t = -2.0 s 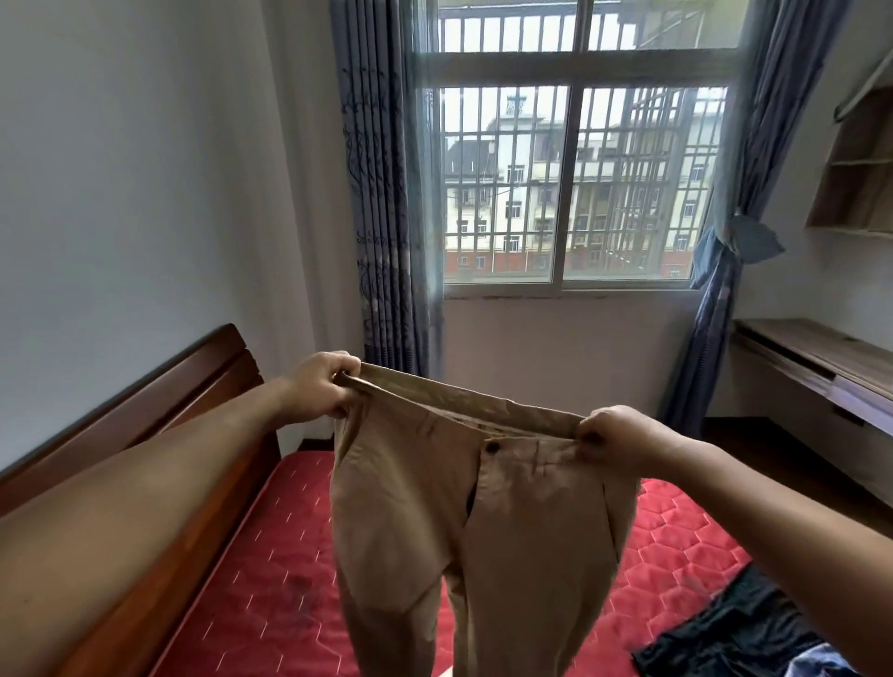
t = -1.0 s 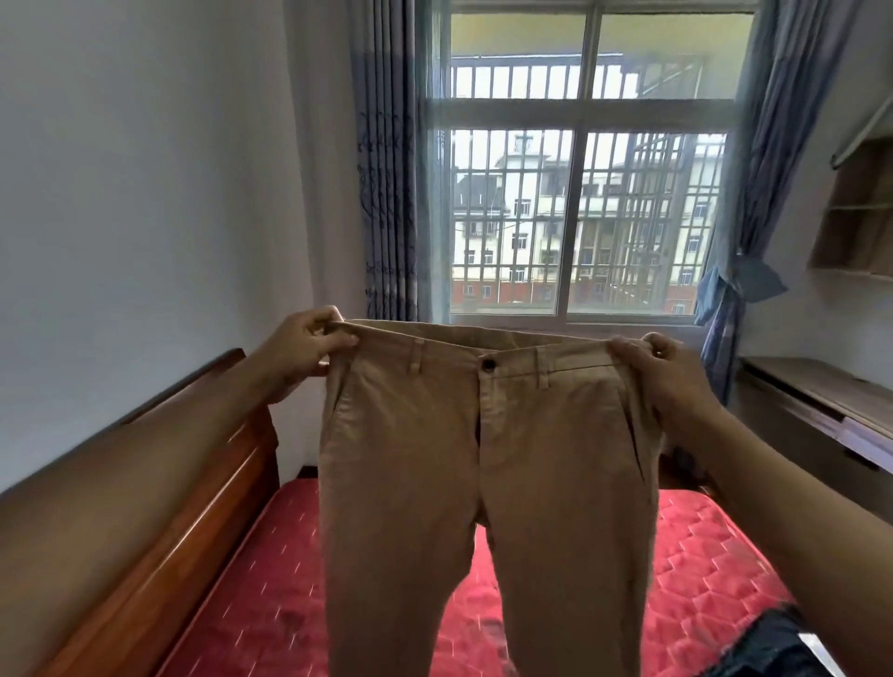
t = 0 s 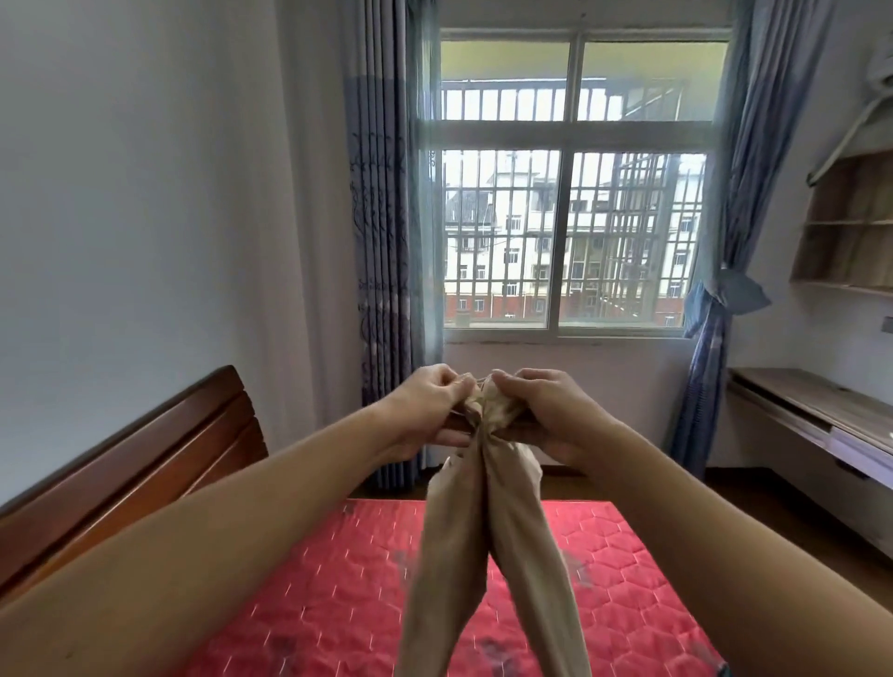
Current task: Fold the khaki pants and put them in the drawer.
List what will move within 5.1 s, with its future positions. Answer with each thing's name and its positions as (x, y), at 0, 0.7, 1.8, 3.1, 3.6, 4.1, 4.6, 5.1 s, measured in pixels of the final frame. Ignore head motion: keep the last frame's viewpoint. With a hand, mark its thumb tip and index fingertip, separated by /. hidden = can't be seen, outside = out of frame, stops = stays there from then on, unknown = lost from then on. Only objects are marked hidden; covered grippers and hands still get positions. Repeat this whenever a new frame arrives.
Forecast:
khaki pants: (488, 530) (496, 547) (475, 525) (411, 497) (430, 503) (443, 517) (476, 513) (523, 464)
left hand: (471, 377)/(469, 391) (467, 424)/(471, 401) (405, 397)/(408, 365) (392, 314)/(398, 323) (338, 344)/(350, 334) (426, 368)/(420, 354) (406, 335)/(407, 335) (384, 293)/(422, 292)
right hand: (493, 378)/(502, 397) (534, 400)/(516, 395) (510, 406)/(508, 374) (507, 481)/(497, 496) (503, 476)/(502, 471) (500, 421)/(489, 418) (517, 361)/(515, 368) (627, 330)/(599, 335)

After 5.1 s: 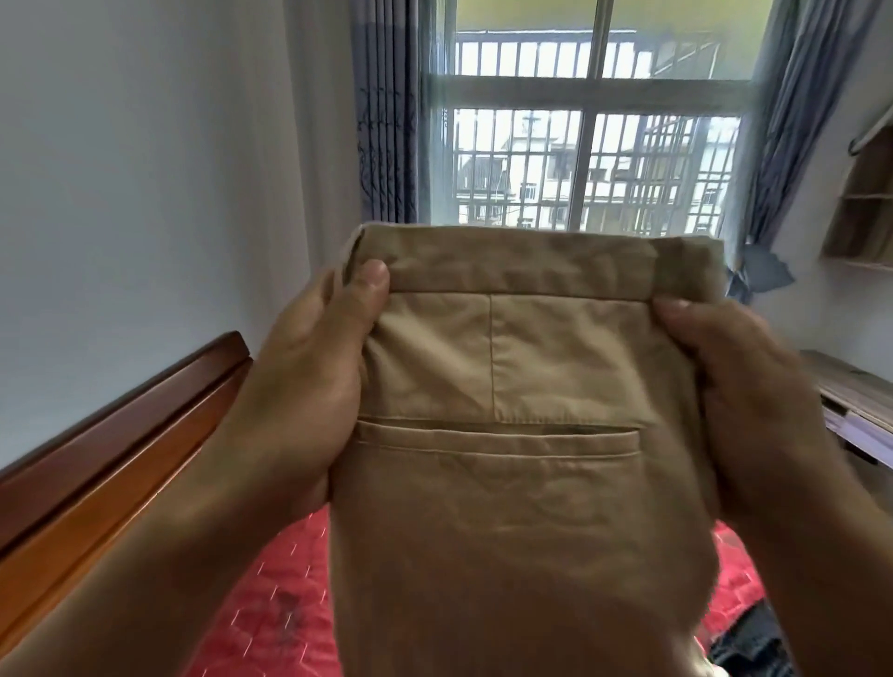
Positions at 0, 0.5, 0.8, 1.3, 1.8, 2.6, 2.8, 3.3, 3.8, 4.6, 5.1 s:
khaki pants: (527, 461) (477, 615) outside (444, 673) outside outside outside outside outside outside outside
left hand: (372, 258)/(418, 258) (428, 483)/(427, 481) (403, 632)/(410, 620) (424, 598)/(415, 570) outside outside outside outside outside outside outside
right hand: (658, 309)/(625, 314) (529, 505)/(518, 495) (521, 654)/(503, 630) (482, 629)/(487, 605) outside outside outside outside outside outside outside

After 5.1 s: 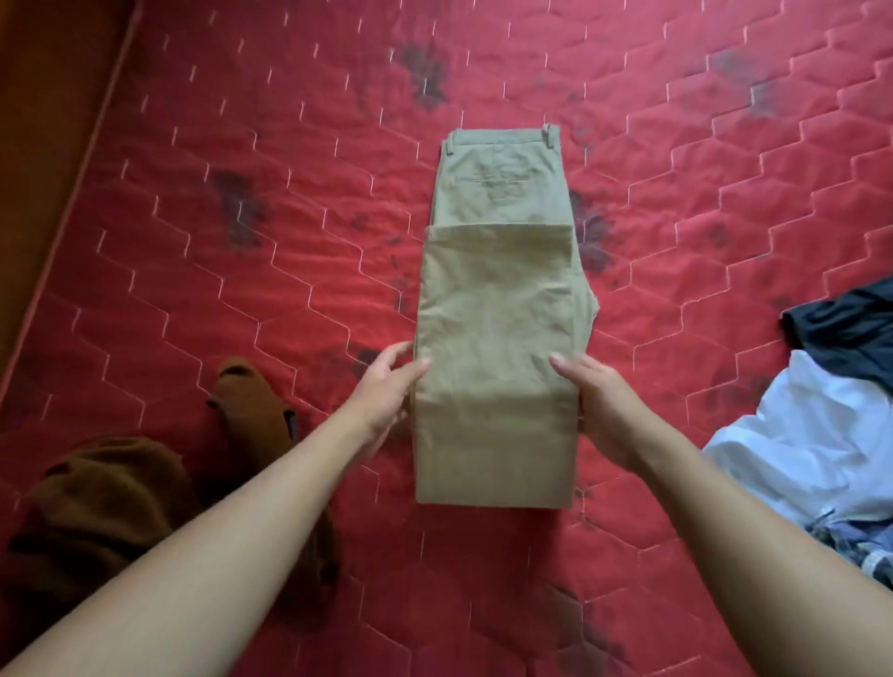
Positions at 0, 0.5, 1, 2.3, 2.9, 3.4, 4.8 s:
khaki pants: (500, 328) (502, 381) (500, 388) (503, 366) (503, 376) stops
left hand: (428, 364)/(427, 348) (425, 548)/(440, 537) (433, 406)/(440, 388) (496, 267)/(494, 230) (472, 397)/(474, 355) (475, 393)/(474, 352) (449, 282)/(437, 267)
right hand: (545, 363)/(532, 359) (535, 560)/(521, 549) (532, 423)/(520, 401) (498, 279)/(511, 241) (514, 402)/(538, 365) (567, 407)/(570, 407) (526, 302)/(544, 299)

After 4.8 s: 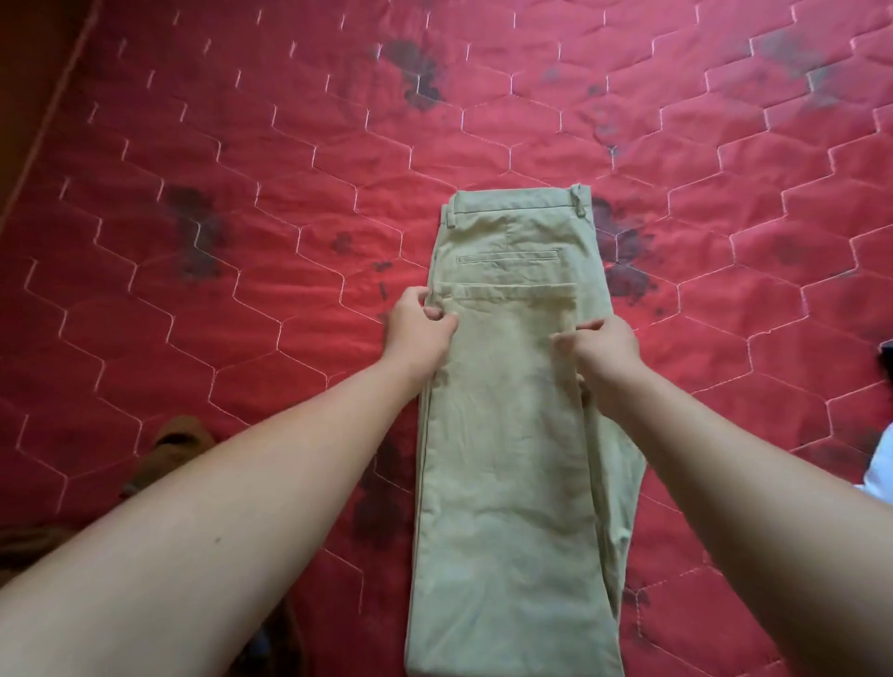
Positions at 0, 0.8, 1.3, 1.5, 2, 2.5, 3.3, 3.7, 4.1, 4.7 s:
khaki pants: (519, 440) (517, 427) (519, 430) (519, 431) (519, 409) (521, 410) (525, 389) (519, 419) (514, 382) (504, 486)
left hand: (451, 316)/(436, 296) (451, 329)/(446, 317) (456, 350)/(448, 346) (445, 345)/(444, 347) (441, 349)/(434, 322) (428, 511)/(435, 465) (428, 425)/(432, 407) (394, 520)/(397, 513) (424, 411)/(430, 397) (412, 487)/(422, 470)
right hand: (549, 339)/(573, 335) (554, 374)/(536, 348) (553, 367)/(540, 347) (557, 358)/(545, 348) (557, 334)/(571, 314) (584, 551)/(591, 512) (604, 431)/(616, 424) (624, 572)/(596, 546) (589, 420)/(570, 403) (575, 530)/(563, 518)

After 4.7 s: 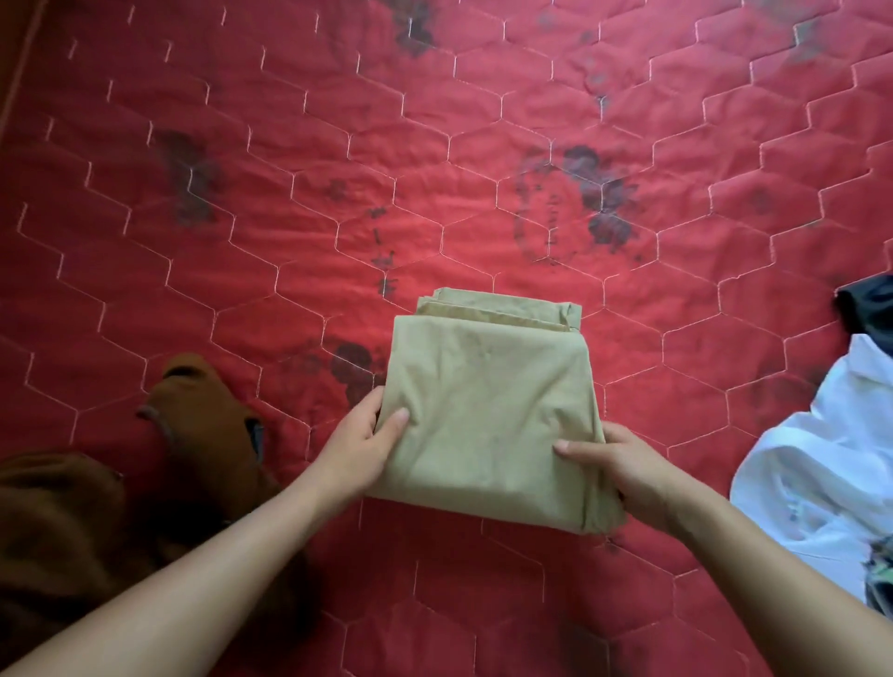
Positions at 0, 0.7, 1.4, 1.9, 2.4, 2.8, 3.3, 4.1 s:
khaki pants: (491, 412) (488, 395) (481, 404) (485, 607) (528, 395) (510, 436) stops
left hand: (407, 411)/(416, 398) (445, 420)/(440, 359) (474, 323)/(474, 281) (432, 515)/(436, 490) (434, 428)/(455, 392) (467, 458)/(478, 404) (478, 404)/(479, 364) (444, 437)/(438, 393)
right hand: (554, 448)/(544, 441) (499, 376)/(520, 316) (488, 355)/(514, 303) (547, 521)/(543, 489) (610, 428)/(600, 396) (521, 493)/(534, 440) (503, 409)/(517, 367) (550, 462)/(566, 416)

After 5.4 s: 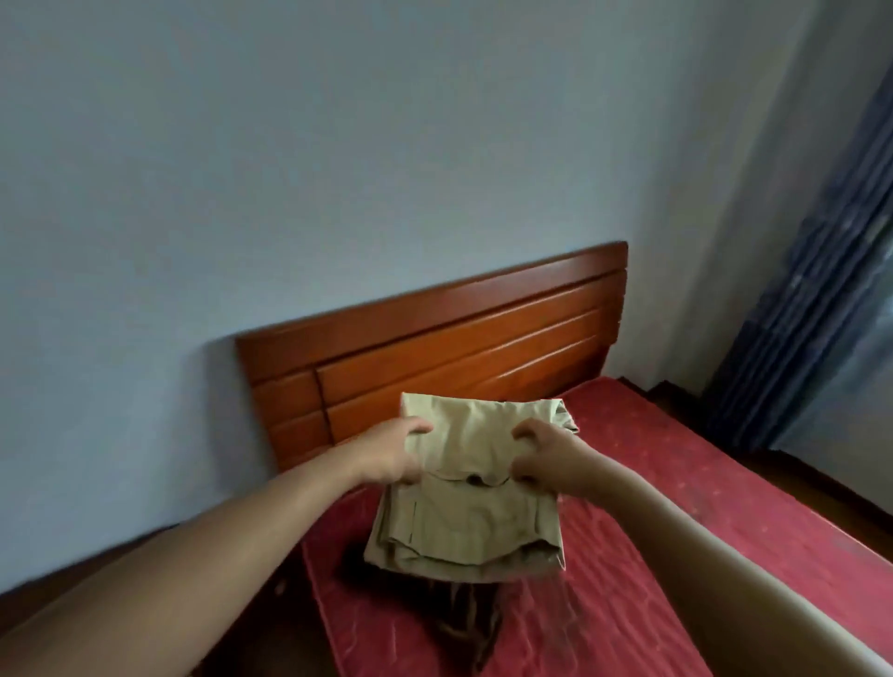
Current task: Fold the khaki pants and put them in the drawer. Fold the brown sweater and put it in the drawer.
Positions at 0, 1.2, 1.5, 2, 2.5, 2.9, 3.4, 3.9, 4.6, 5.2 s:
right hand: (514, 471)/(510, 435) outside unknown

